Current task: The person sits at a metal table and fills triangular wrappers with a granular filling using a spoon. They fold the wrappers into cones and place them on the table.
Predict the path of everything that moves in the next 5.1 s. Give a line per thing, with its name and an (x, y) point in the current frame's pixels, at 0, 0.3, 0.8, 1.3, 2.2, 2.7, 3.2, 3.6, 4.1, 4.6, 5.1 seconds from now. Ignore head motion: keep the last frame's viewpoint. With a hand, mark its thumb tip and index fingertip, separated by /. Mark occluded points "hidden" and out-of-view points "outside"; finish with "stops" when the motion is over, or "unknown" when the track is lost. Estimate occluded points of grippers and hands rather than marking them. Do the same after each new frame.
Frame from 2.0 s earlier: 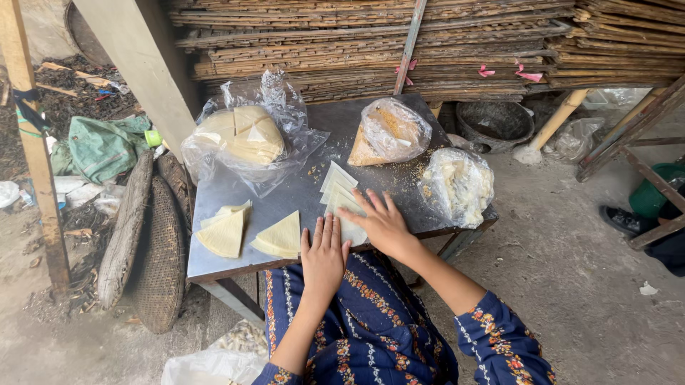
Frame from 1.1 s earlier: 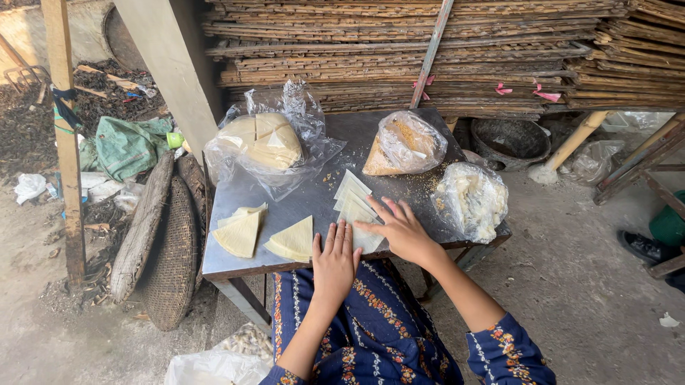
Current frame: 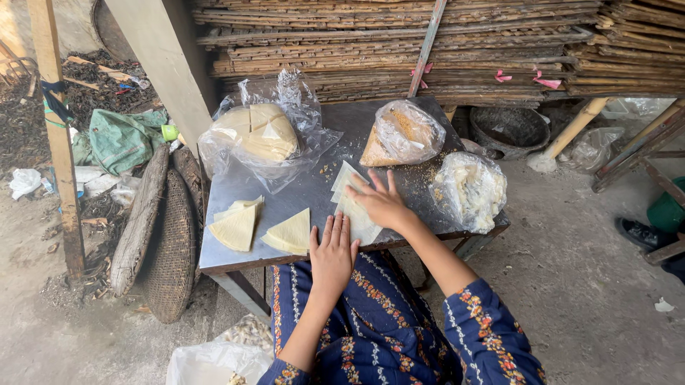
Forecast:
left hand: (357, 238)/(343, 215) (357, 239)/(344, 215) (356, 238)/(343, 215) (356, 238)/(343, 216) (348, 212)/(339, 198) (339, 201)/(333, 187) (339, 202)/(333, 189) stops
right hand: (380, 202)/(347, 189) (388, 200)/(351, 180) (382, 197)/(349, 177) (374, 195)/(346, 179) (390, 200)/(360, 183) (368, 191)/(342, 182) (372, 183)/(349, 168) (369, 196)/(341, 184) (377, 187)/(347, 170) (366, 182)/(340, 169) (370, 185)/(343, 175)

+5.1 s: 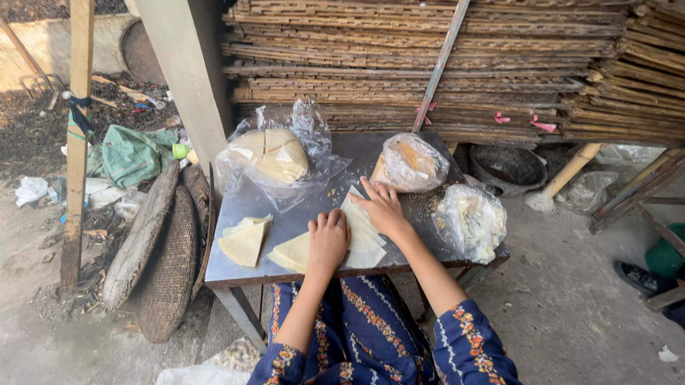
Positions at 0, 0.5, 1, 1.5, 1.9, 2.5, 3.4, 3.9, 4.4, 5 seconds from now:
white plastic spoon: hidden hidden hidden hidden hidden hidden hidden hidden (439, 160) (389, 249)
left hand: (347, 226)/(340, 212) (347, 227)/(340, 213) (345, 225)/(338, 211) (347, 224)/(340, 208) (347, 225)/(339, 210) (347, 225)/(339, 211) (346, 226)/(346, 213) (364, 266)/(370, 254) (358, 277)/(356, 264) (360, 264)/(358, 246)
right hand: (376, 208)/(350, 197) (365, 199)/(354, 181) (369, 185)/(363, 168) (360, 195)/(356, 191) (371, 201)/(356, 192) (368, 190)/(357, 177) (421, 172)/(420, 169) (422, 159)/(419, 154) (458, 164)/(451, 162) (417, 252)/(407, 250)

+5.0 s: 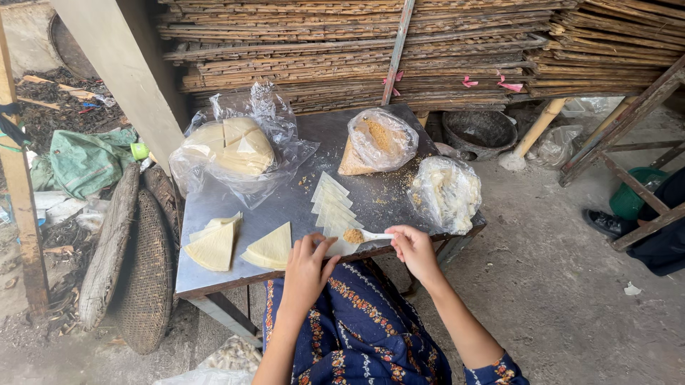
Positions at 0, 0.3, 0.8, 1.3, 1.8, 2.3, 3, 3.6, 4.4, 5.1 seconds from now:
white plastic spoon: (367, 235) (365, 238) (365, 236) (367, 232) (367, 235) (366, 235) (397, 219) stops
left hand: (337, 256)/(333, 238) (355, 252)/(350, 230) (331, 251)/(323, 240) (329, 255)/(324, 250) (338, 260)/(325, 245) (335, 260)/(328, 246) (332, 258)/(324, 249) (332, 258)/(325, 246) (347, 252)/(345, 235) (345, 255)/(345, 247)
right hand: (395, 234)/(386, 233) (389, 237)/(379, 236) (392, 237)/(383, 233) (392, 238)/(385, 232) (393, 238)/(386, 232) (391, 240)/(384, 233) (419, 228)/(416, 219) (359, 239)/(365, 236) (359, 244)/(356, 229) (356, 243)/(353, 235)

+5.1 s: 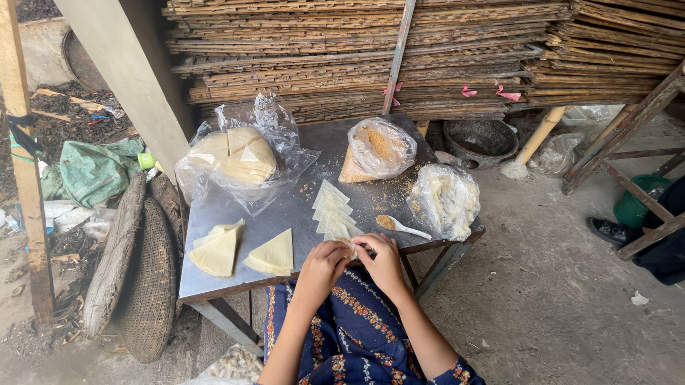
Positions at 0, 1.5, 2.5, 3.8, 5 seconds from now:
triangular pastry wrapper: (352, 250) (341, 251) (336, 247) (337, 239) (335, 230)
left hand: (347, 260)/(347, 252) (335, 250)/(336, 247) (337, 251)/(336, 248) (334, 242)/(336, 235) (339, 241)/(342, 228)
right hand: (357, 248)/(354, 241) (344, 248)/(347, 245) (343, 249)/(344, 241) (340, 245)/(344, 234) (351, 230)/(349, 217)

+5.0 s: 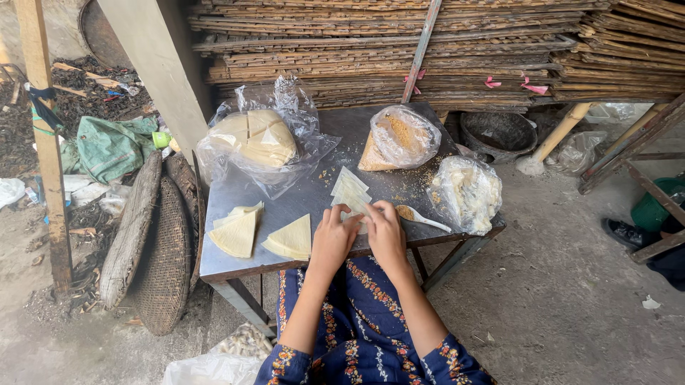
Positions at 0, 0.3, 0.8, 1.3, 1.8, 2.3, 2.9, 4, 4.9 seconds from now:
white plastic spoon: (420, 218) (418, 217) (416, 220) (437, 220) (458, 214) (418, 228) (417, 220) (375, 238) (401, 228)
triangular pastry wrapper: (360, 226) (360, 226) (360, 226) (360, 226) (360, 226) (360, 226) (372, 211) (366, 236) (365, 238)
left hand: (356, 229)/(361, 216) (362, 215)/(368, 202) (349, 214)/(347, 199) (227, 368)/(220, 375) (241, 337)/(231, 343) (361, 256)/(361, 247) (362, 222)/(357, 218) (360, 250)/(356, 248) (357, 251)/(353, 241)
right hand: (369, 218)/(368, 205) (408, 222)/(408, 206) (424, 227)/(427, 220) (444, 223)/(446, 219) (491, 219)/(496, 216) (440, 228)/(435, 226) (437, 229)/(430, 223) (397, 245)/(392, 239) (425, 233)/(419, 228)

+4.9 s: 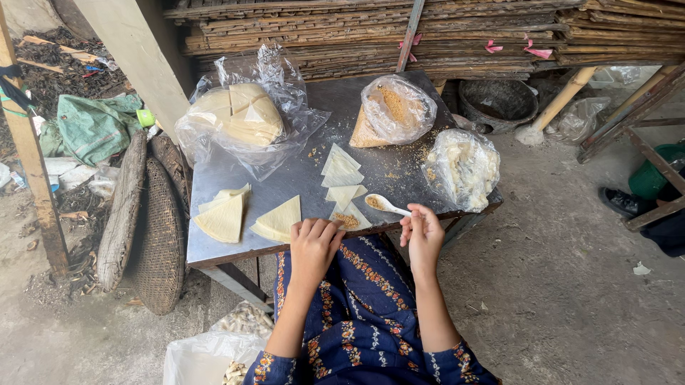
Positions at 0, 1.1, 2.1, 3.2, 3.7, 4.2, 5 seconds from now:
triangular pastry wrapper: (351, 219) (352, 220) (348, 220) (347, 214) (345, 211) (344, 205) (341, 199)
left hand: (343, 232)/(338, 223) (342, 230)/(342, 217) (344, 231)/(341, 225) (343, 216)/(343, 212) (343, 214)/(341, 209) (342, 214)/(341, 205) (338, 213)/(338, 199)
right hand: (414, 211)/(408, 205) (390, 225)/(386, 218) (354, 236)/(354, 216) (347, 218)/(350, 212) (347, 216)/(351, 210) (348, 212)/(349, 206) (348, 206)/(347, 200)

